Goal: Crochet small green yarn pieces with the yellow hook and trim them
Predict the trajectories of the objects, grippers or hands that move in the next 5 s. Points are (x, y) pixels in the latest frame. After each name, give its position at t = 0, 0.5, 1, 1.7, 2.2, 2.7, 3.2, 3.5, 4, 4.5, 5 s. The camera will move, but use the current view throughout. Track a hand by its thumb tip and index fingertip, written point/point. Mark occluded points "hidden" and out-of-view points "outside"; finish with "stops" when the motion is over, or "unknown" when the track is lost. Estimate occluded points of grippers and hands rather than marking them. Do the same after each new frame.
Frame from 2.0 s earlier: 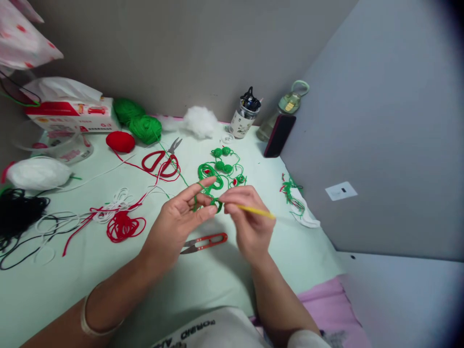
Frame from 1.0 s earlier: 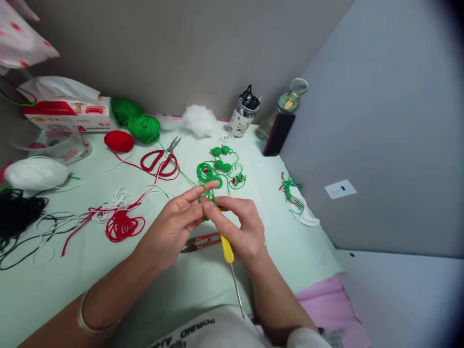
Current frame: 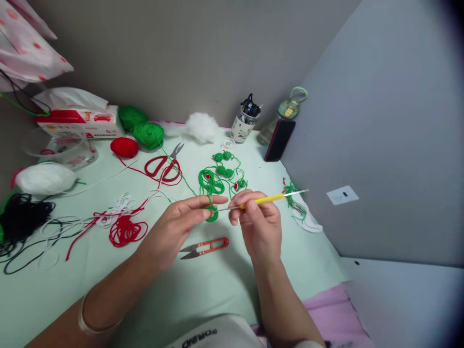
yellow crochet hook: (265, 200) (264, 197) (267, 197) (266, 212) (264, 204) (267, 219) (257, 239) (265, 227) (267, 216) (264, 225) (242, 264)
small green crocheted ring: (212, 214) (249, 229) (237, 219) (221, 220) (217, 214) (214, 213) (212, 211) (214, 208) (213, 210) (211, 209) (209, 206)
loose green yarn bundle: (210, 182) (208, 183) (155, 216) (144, 212) stops
left hand: (216, 210)/(226, 200) (181, 192)/(187, 195) (160, 209)/(194, 185) (217, 211)/(220, 189) (218, 209)/(215, 188) (214, 208)/(212, 192) (211, 208)/(211, 196) (215, 208)/(211, 188) (212, 204)/(210, 185) (211, 207)/(210, 192) (209, 203)/(206, 187)
right hand: (247, 200)/(236, 206) (262, 200)/(253, 210) (257, 196)/(248, 202) (243, 210)/(233, 211) (246, 203)/(236, 207) (242, 213)/(228, 213) (227, 223)/(213, 222) (235, 215)/(224, 214) (245, 207)/(233, 207) (236, 216)/(223, 215) (217, 229)/(203, 223)

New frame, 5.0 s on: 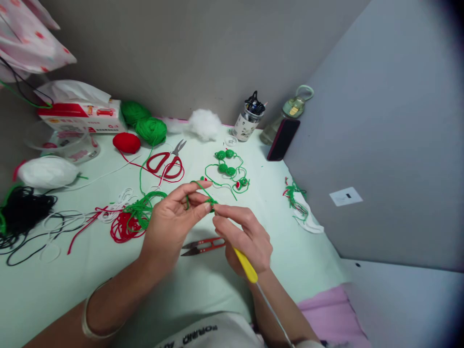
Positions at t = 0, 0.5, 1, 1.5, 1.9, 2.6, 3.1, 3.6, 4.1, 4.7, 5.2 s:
yellow crochet hook: (244, 263) (268, 221) (259, 219) (262, 196) (252, 225) (269, 209) (247, 215) (231, 259) (237, 269) (217, 213) (227, 205)
small green crocheted ring: (211, 204) (212, 206) (216, 211) (218, 216) (215, 212) (211, 208) (208, 210) (211, 229) (217, 232) (200, 204) (207, 210)
orange thread snips: (205, 246) (205, 246) (205, 246) (205, 246) (205, 246) (205, 246) (205, 246) (220, 229) (233, 215) (211, 199) (218, 200)
left hand: (212, 201)/(208, 185) (213, 200)/(215, 182) (222, 207)/(220, 181) (224, 214)/(226, 189) (219, 206)/(218, 186) (217, 203)/(220, 189) (210, 196)/(211, 191) (223, 218)/(229, 191) (228, 222)/(233, 193) (207, 194)/(206, 183) (214, 206)/(212, 196)
right hand: (219, 227)/(206, 221) (243, 212)/(234, 207) (233, 213)/(224, 209) (250, 196)/(240, 202) (224, 213)/(215, 208) (241, 205)/(231, 204) (222, 213)/(219, 197) (220, 232)/(215, 235) (227, 216)/(223, 205) (208, 213)/(207, 216) (215, 202)/(216, 204)

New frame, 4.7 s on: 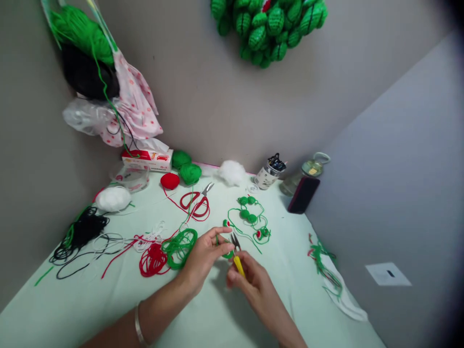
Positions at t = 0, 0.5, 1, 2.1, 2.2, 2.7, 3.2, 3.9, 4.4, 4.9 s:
yellow crochet hook: (239, 266) (250, 258) (258, 257) (252, 257) (269, 259) (212, 308) stops
small green crocheted ring: (228, 253) (233, 260) (230, 260) (226, 272) (218, 252) (223, 247) (224, 250) (228, 258) (235, 260) (254, 252)
orange thread snips: (237, 249) (244, 251) (242, 247) (245, 250) (245, 253) (241, 248) (238, 248) (239, 255) (254, 272) (259, 289)
left hand: (236, 244)/(234, 232) (240, 257)/(237, 245) (239, 264)/(238, 266) (231, 272)/(228, 271) (229, 258)/(225, 259) (228, 242)/(225, 244) (229, 244)/(226, 246) (233, 254)/(228, 253) (237, 259)/(234, 248) (232, 245)/(237, 246)
right hand: (235, 265)/(232, 267) (241, 253)/(241, 255) (245, 251)/(249, 265) (246, 251)/(246, 265) (255, 252)/(247, 266) (245, 257)/(239, 253) (235, 254)/(231, 251) (235, 255)/(229, 259) (237, 261)/(238, 253) (257, 251)/(251, 245)

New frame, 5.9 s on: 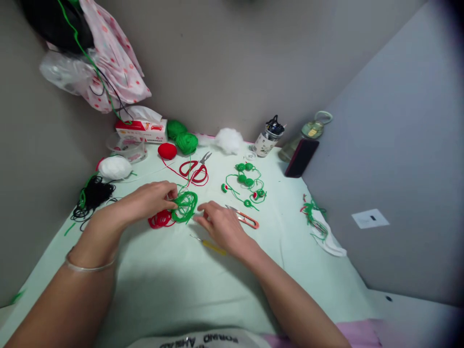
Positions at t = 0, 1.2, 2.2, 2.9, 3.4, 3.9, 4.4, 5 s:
loose green yarn bundle: (183, 206) (185, 205) (158, 183) (158, 181) (174, 191) (174, 192) (171, 174) (179, 178)
left hand: (177, 204)/(174, 202) (195, 182)/(192, 184) (158, 179)/(151, 179) unknown
right hand: (196, 218)/(197, 213) (199, 186)/(198, 176) (382, 166)/(368, 182) (319, 160)/(311, 172) (186, 200)/(185, 193) (185, 197)/(187, 197) (220, 173)/(222, 175) (206, 179)/(207, 185)

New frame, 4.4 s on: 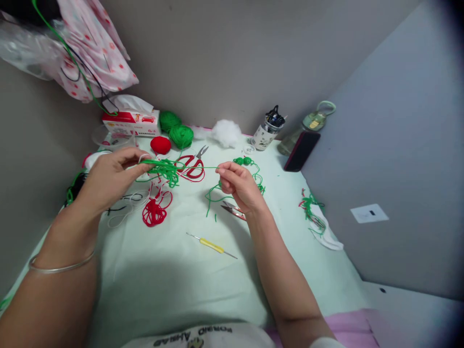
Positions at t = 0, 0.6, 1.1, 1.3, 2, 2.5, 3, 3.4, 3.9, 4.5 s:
loose green yarn bundle: (164, 171) (172, 175) (178, 164) (177, 172) (183, 189) (185, 190) (184, 190) (175, 188) (171, 189) (168, 190)
left hand: (154, 165)/(153, 162) (167, 166)/(159, 166) (154, 158)/(145, 155) (157, 167)/(158, 152) (186, 175)/(194, 171) (192, 187)/(191, 181) (190, 189)/(191, 182) (179, 184)/(176, 183) (178, 185)/(174, 187) (174, 185)/(169, 189)
right hand: (217, 170)/(219, 172) (201, 177)/(202, 183) (214, 168)/(213, 176) (208, 173)/(208, 180) (209, 172)/(208, 179) (208, 175)/(208, 175) (207, 177)/(207, 178) (253, 157)/(250, 163) (227, 171)/(225, 172) (256, 155)/(254, 157)

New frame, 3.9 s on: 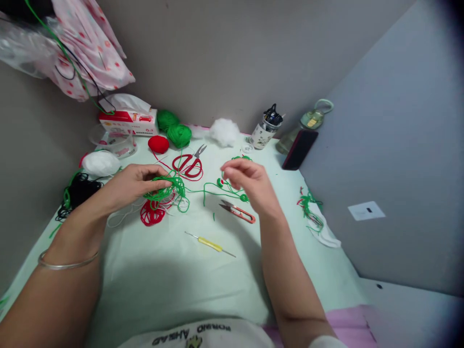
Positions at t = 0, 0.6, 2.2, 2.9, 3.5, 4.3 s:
loose green yarn bundle: (168, 189) (165, 189) (168, 191) (140, 184) (143, 177) (169, 193)
left hand: (176, 184)/(171, 186) (172, 184)/(167, 188) (167, 186)/(164, 189) (143, 172)/(141, 161) (182, 194)/(184, 206) (155, 151)/(157, 153)
right hand: (224, 169)/(222, 170) (253, 154)/(251, 156) (210, 175)/(208, 180) (276, 161)/(270, 164) (260, 156)/(254, 164) unknown

